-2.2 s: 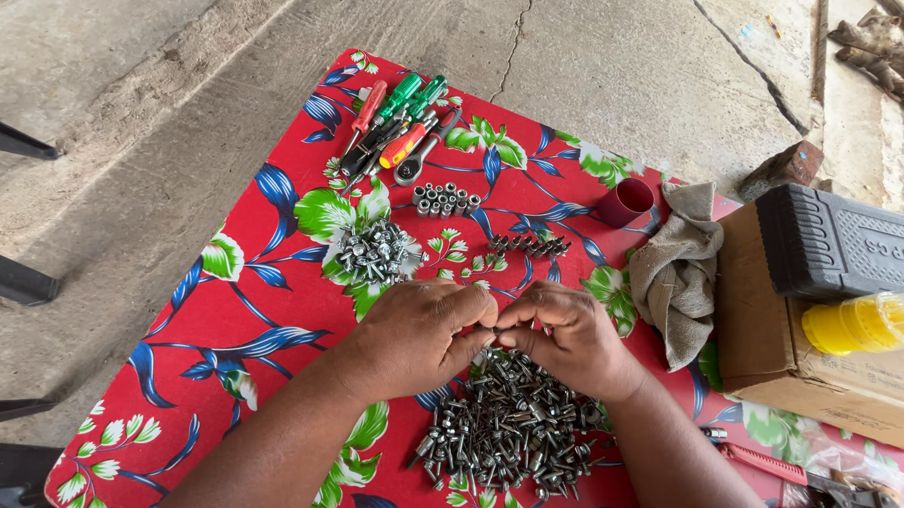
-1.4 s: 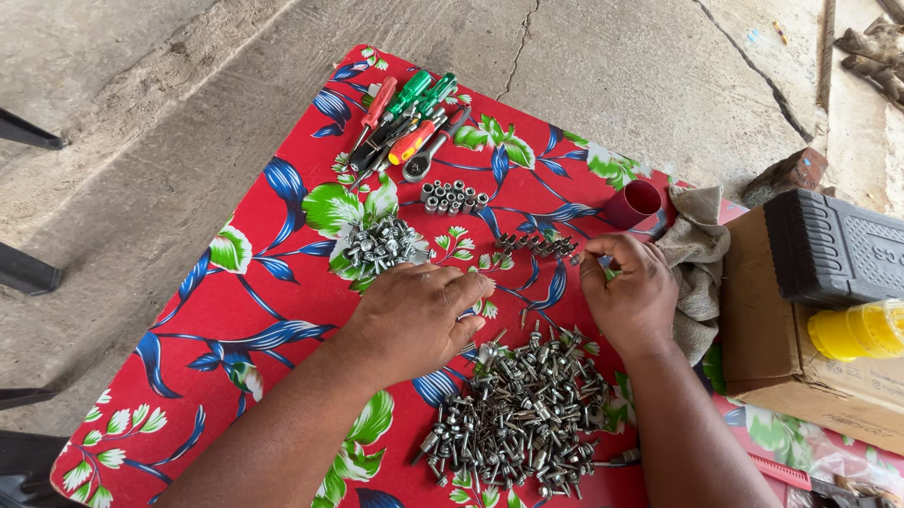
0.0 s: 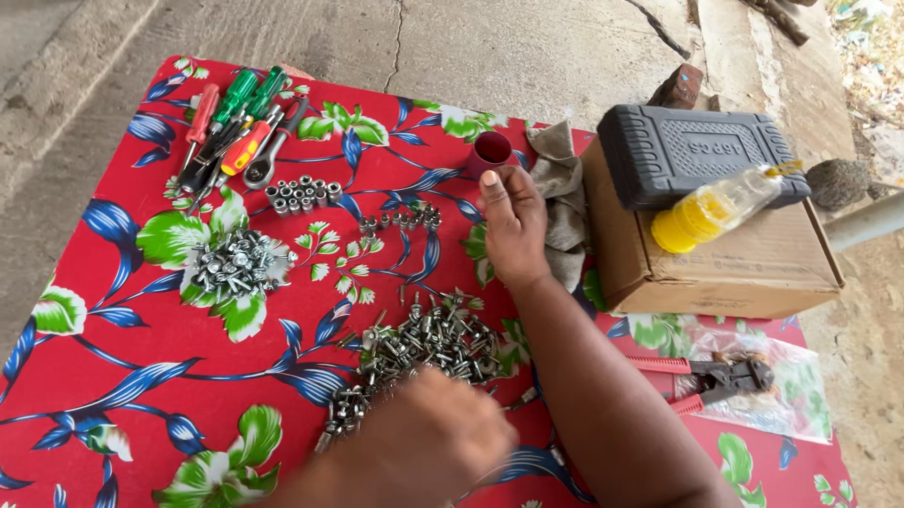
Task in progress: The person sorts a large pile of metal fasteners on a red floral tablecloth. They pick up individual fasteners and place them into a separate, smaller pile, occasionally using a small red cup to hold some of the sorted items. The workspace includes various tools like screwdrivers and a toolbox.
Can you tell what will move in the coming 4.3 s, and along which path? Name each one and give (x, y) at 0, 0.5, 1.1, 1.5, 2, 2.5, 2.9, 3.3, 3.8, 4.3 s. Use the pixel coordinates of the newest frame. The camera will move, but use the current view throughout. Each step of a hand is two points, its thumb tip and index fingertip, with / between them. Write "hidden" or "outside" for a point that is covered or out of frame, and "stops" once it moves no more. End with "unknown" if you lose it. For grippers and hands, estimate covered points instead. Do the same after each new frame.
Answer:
left hand: (476, 457)/(474, 445) (558, 478)/(539, 476) (225, 241)/(211, 201) (176, 248)/(176, 229) (257, 246)/(254, 234) (407, 230)/(404, 223) (410, 228)/(407, 222) (412, 224)/(405, 212) (542, 420)/(526, 413) (480, 322)/(476, 320)

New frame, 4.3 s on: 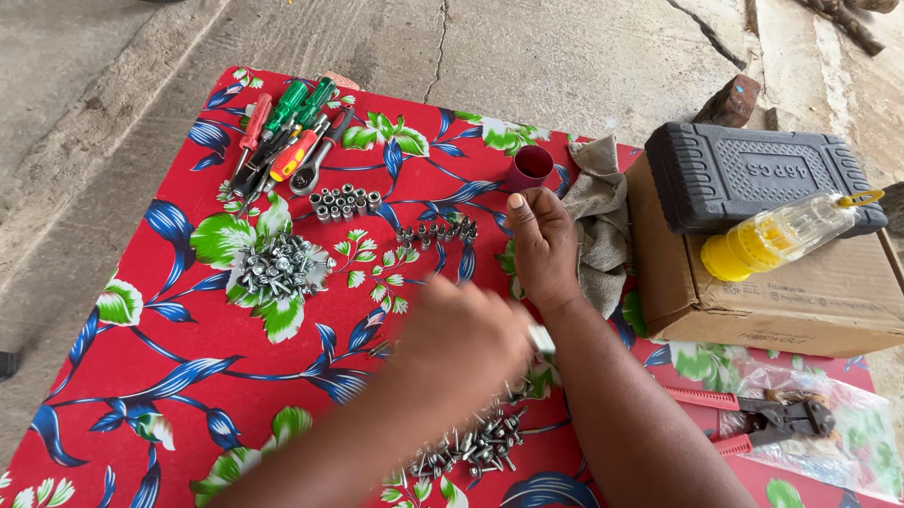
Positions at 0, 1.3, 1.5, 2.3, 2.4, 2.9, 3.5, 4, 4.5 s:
silver screw with washer: hidden hidden hidden hidden hidden hidden hidden (417, 346) (402, 326)
left hand: (499, 343)/(494, 341) (383, 232)/(385, 237) (391, 235)/(383, 238) (415, 234)/(394, 224) (439, 255)/(418, 248) (555, 450)/(541, 445) (583, 455)/(565, 447) (423, 355)/(417, 346) (399, 320)/(387, 313)
right hand: (516, 199)/(515, 215) (515, 199)/(512, 214) (514, 198)/(512, 213) (600, 182)/(541, 200) (609, 183)/(547, 199) (610, 185)/(547, 200) (600, 184)/(541, 201) (589, 184)/(535, 203) (486, 270)/(488, 263)

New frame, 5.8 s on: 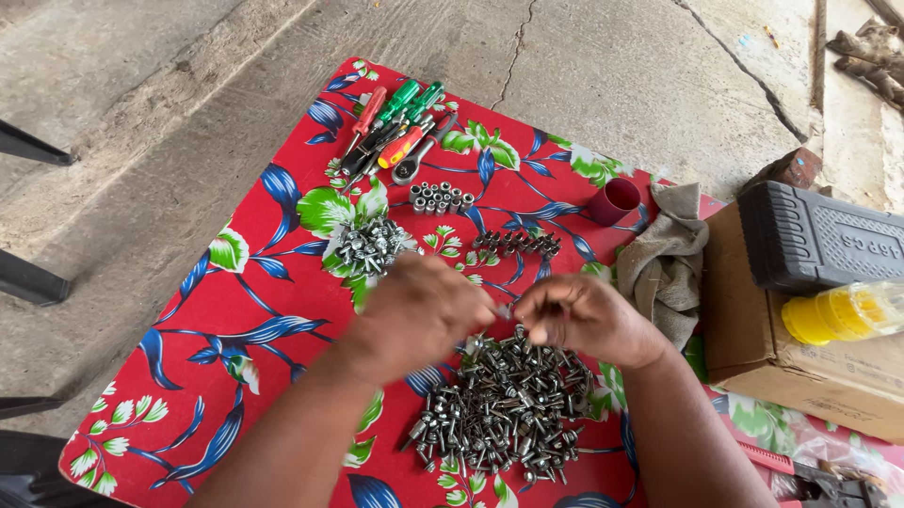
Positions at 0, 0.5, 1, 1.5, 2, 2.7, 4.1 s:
left hand: (487, 316)/(480, 312) (356, 234)/(348, 235) (371, 232)/(357, 232) (491, 326)/(487, 314) (509, 334)/(507, 316) (369, 234)/(358, 230) (499, 325)/(489, 306)
right hand: (532, 335)/(529, 322) (548, 298)/(553, 293) (533, 335)/(521, 313) (526, 324)/(523, 317) (510, 330)/(515, 323) (532, 285)/(537, 282) (515, 325)/(516, 317)

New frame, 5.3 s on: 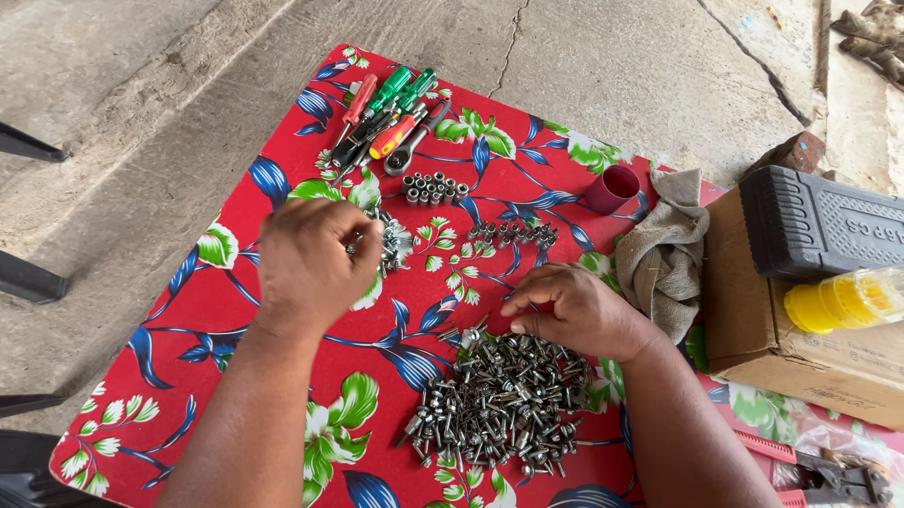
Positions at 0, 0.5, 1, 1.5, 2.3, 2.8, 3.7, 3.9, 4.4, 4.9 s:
silver screw with washer: hidden hidden hidden hidden hidden hidden (465, 359) (475, 340) hidden hidden
left hand: (375, 223)/(361, 238) (464, 294)/(451, 287) (467, 298)/(466, 276) (469, 306)/(464, 293) (437, 260)/(424, 256) (351, 228)/(354, 217) (441, 280)/(437, 271) (470, 334)/(466, 308) (406, 236)/(402, 223) (334, 227)/(334, 219)
right hand: (515, 326)/(508, 312) (484, 345)/(471, 331) (483, 343)/(465, 326) (479, 346)/(469, 327) (493, 311)/(496, 287) (498, 301)/(499, 280) (478, 372)/(477, 359) (480, 350)/(481, 339) (486, 308)/(494, 296) (483, 311)/(490, 301)

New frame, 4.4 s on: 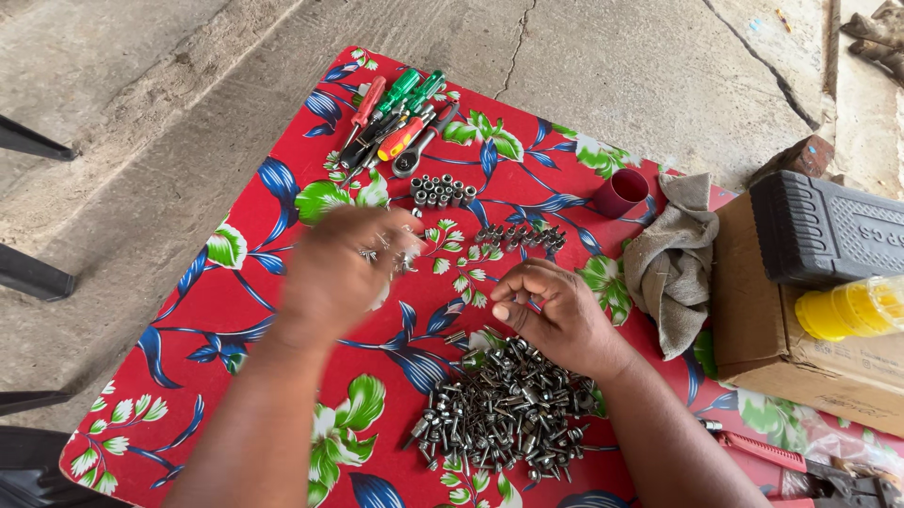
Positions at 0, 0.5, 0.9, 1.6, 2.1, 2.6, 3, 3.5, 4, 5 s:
silver screw with washer: hidden hidden hidden hidden hidden hidden hidden hidden (471, 343) (338, 240)
left hand: (413, 238)/(409, 225) (340, 228)/(340, 220) (348, 237)/(339, 244) (447, 258)/(440, 249) (492, 311)/(488, 295) (360, 222)/(357, 224) (341, 232)/(331, 236) (404, 246)/(394, 246) (462, 311)/(443, 297) (335, 245)/(313, 246)
right hand: (492, 310)/(500, 298) (489, 313)/(496, 303) (490, 313)/(497, 302) (469, 375)/(456, 358) (491, 311)/(513, 295) (494, 306)/(504, 283) (492, 307)/(502, 293) (462, 407)/(456, 384) (483, 341)/(483, 334) (489, 304)/(496, 297)

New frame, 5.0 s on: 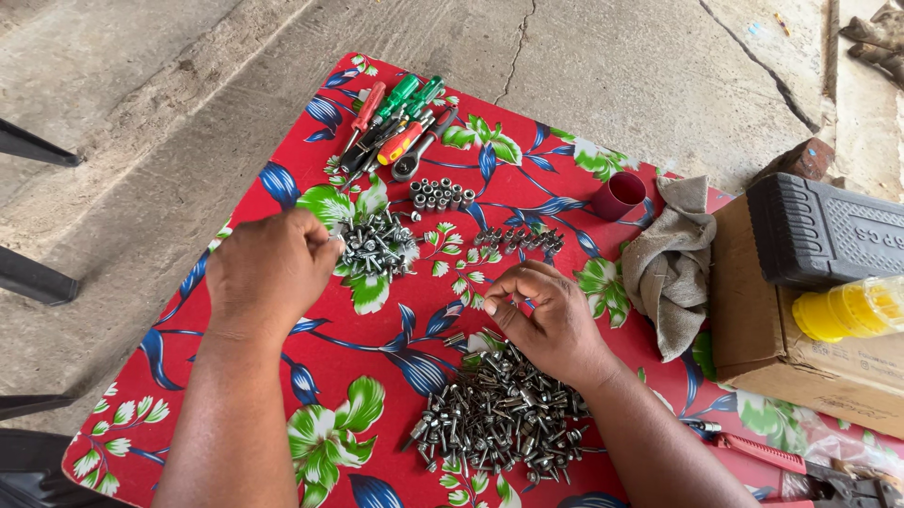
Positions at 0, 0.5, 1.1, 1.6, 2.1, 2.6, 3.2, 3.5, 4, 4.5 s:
left hand: (336, 247)/(314, 247) (347, 266)/(323, 260) (426, 284)/(394, 284) (478, 378)/(468, 355) (470, 345)/(464, 331) (350, 243)/(343, 237) (410, 258)/(396, 255) (447, 289)/(428, 285) stops
right hand: (489, 304)/(496, 298) (486, 305)/(496, 297) (499, 371)/(491, 349) (499, 369)/(505, 354) (500, 354)/(502, 338) (500, 352)/(501, 340) (487, 354)/(482, 342) (458, 427)/(442, 398) (451, 463)/(426, 426) (443, 456)/(432, 429)

